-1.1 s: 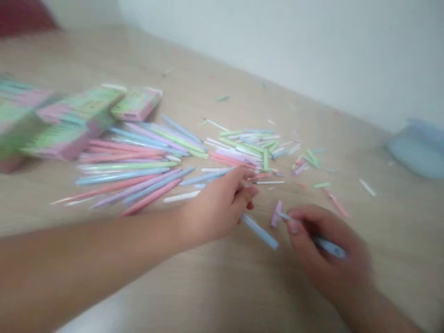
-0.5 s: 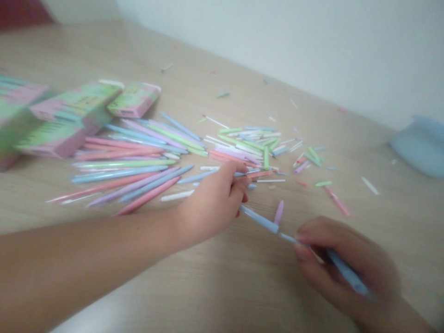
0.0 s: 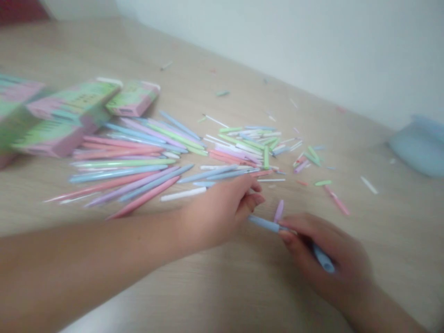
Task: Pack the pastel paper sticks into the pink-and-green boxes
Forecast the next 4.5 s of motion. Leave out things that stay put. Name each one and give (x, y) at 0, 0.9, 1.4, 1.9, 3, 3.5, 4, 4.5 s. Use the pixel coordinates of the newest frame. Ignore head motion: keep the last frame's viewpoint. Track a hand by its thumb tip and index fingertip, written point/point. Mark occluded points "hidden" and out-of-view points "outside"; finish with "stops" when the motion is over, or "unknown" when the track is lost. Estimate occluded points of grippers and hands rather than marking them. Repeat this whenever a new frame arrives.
light blue pen barrel: (262, 223) (268, 208) (261, 226) (259, 244) (261, 247) stops
light blue pen front section: (322, 258) (317, 237) (286, 229) (276, 212) (272, 206) (278, 197) (271, 158) (266, 135)
purple pen cap: (279, 211) (279, 211) (267, 195) (251, 193) (255, 203) (256, 191) (253, 174) (253, 174)
left hand: (258, 195)/(258, 196) (269, 217)/(260, 219) (282, 242)/(254, 238) (267, 255)/(246, 248) (268, 258)/(246, 247) stops
right hand: (284, 232)/(279, 227) (289, 215)/(299, 224) (273, 220)/(263, 207) (263, 200)/(259, 201) (254, 204)/(263, 204) (262, 191)/(255, 188) (257, 151)/(252, 149) (254, 134)/(251, 137)

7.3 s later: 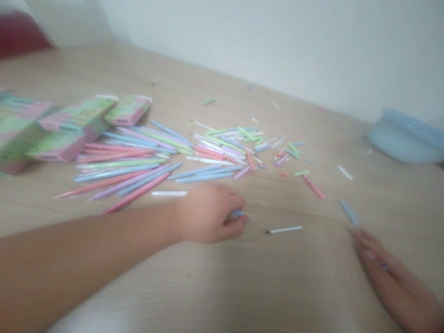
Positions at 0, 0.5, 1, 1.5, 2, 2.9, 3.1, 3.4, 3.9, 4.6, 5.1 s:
light blue pen barrel: (238, 214) (242, 231) (244, 287) (241, 235) (237, 213) (238, 214) (240, 215) (241, 217) (247, 218) (243, 212) (242, 210)
light blue pen front section: (384, 266) (286, 209) (278, 175) (270, 199) hidden hidden hidden (330, 208) (244, 157) (361, 276) (281, 236)
thin white pen refill: (284, 229) (284, 229) (255, 229) (247, 210) (243, 204) (245, 208) (247, 210) (248, 212) (257, 212) (253, 207) (255, 205)
purple pen cap: (242, 173) (242, 173) (242, 173) (242, 173) (242, 173) (242, 173) (242, 173) (242, 173) (231, 176) hidden hidden
light blue pen cap: (349, 213) (301, 186) (301, 186) (301, 186) (301, 186) (301, 186) (307, 201) (310, 211) (282, 195) (235, 169) (235, 169)
left hand: (243, 218)/(230, 219) (248, 248)/(234, 229) (243, 289)/(244, 268) (229, 230)/(232, 229) (227, 210)/(225, 212) (224, 212)/(225, 212) (224, 212)/(226, 213) (224, 213)/(225, 215) (232, 213)/(231, 215) (230, 209)/(229, 211) (232, 208)/(229, 209)
right hand: (364, 247)/(349, 232) (274, 205)/(266, 193) (265, 167)/(258, 167) (256, 197)/(245, 189) (253, 197)/(235, 193) unknown

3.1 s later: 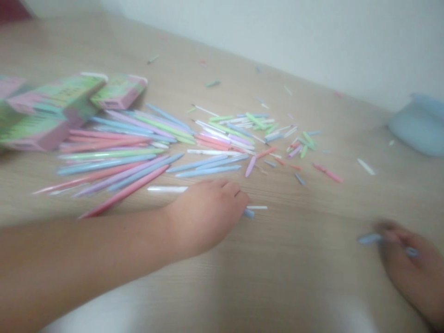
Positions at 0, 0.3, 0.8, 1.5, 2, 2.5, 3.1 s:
light blue pen barrel: (248, 214) (250, 216) (258, 218) (252, 211) (252, 209) (254, 203) (254, 202)
light blue pen front section: hidden (351, 207) (253, 148) (395, 291) (297, 240) (279, 165) (308, 189)
thin white pen refill: (257, 208) (258, 211) (269, 211) (265, 205) (267, 204) (272, 198) (272, 191)
purple pen cap: (250, 166) (250, 166) (234, 166) hidden hidden hidden hidden
light blue pen cap: (333, 202) (329, 210) (299, 192) (245, 161) stops
left hand: (231, 209)/(233, 211) (231, 211)/(232, 214) (239, 212)/(239, 214) (237, 207)/(237, 210) (240, 206)/(237, 207) (243, 200)/(242, 204) (243, 199)/(243, 202)

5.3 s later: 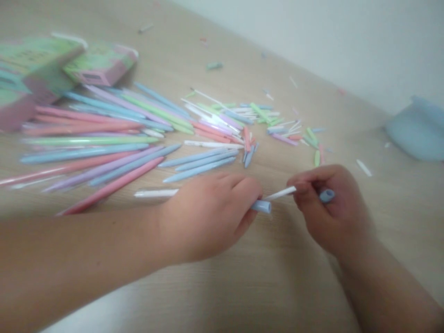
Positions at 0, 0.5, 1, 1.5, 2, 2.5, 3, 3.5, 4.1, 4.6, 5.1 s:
light blue pen barrel: (261, 206) (260, 209) (259, 207) (259, 205) (233, 161) (224, 151) (227, 152) (237, 163) (251, 177) (252, 190) (254, 196)
light blue pen front section: hidden (309, 207) (306, 221) (278, 236) (305, 216) (294, 213) (289, 215) (288, 216) (327, 208) (351, 228) (362, 230)
thin white pen refill: (280, 194) (276, 192) (278, 192) (273, 188) (250, 185) (246, 175) (248, 177) (254, 189) (278, 181) (283, 199) (290, 203)
left hand: (248, 202)/(248, 205) (247, 205)/(249, 207) (251, 208)/(250, 209) (252, 209)/(250, 210) (243, 171)/(250, 154) (240, 157)/(240, 149) (242, 158)/(241, 148) (246, 170)/(250, 159) (247, 182)/(268, 156) (240, 194)/(268, 178) (240, 198)/(265, 186)

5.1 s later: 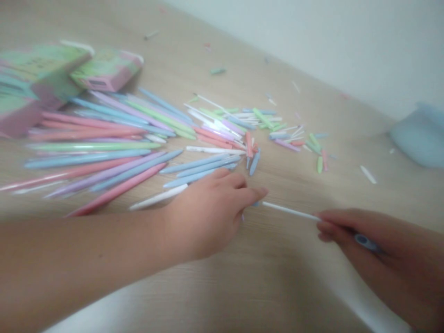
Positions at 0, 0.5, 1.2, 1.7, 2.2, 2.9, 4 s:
light blue pen barrel: (255, 203) (250, 220) hidden hidden hidden (253, 217) (259, 216)
light blue pen front section: (366, 242) (292, 256) (323, 222) (292, 220) (304, 223) (270, 220) (276, 219)
thin white pen refill: (291, 211) (259, 219) (268, 216) (266, 216) (265, 215) hidden hidden
left hand: (240, 206)/(266, 193) (252, 221)/(254, 215) (261, 216)/(244, 222) (256, 217)/(242, 222) (257, 217)/(242, 222) (249, 218)/(260, 207) (246, 213)/(250, 219)
right hand: (327, 232)/(322, 224) (285, 239)/(266, 227) (310, 228)/(304, 221) (294, 228)/(273, 205) (295, 228)/(295, 213) (278, 228)/(281, 230) (289, 225)/(285, 227)

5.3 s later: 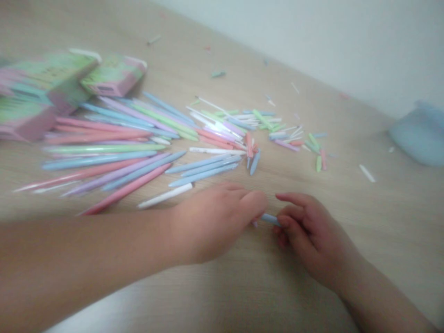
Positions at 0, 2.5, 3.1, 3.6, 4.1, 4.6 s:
pile of pastel pen parts: (225, 130) (225, 130) (225, 130) (225, 130) (230, 143) (254, 161)
left hand: (248, 213)/(249, 219) (259, 255)/(263, 257) (271, 249)/(260, 244) unknown
right hand: (283, 217)/(274, 198) (271, 194)/(272, 165) (231, 84)/(239, 73) (198, 81)/(197, 75) (210, 138)/(196, 123) (249, 160)/(231, 151)

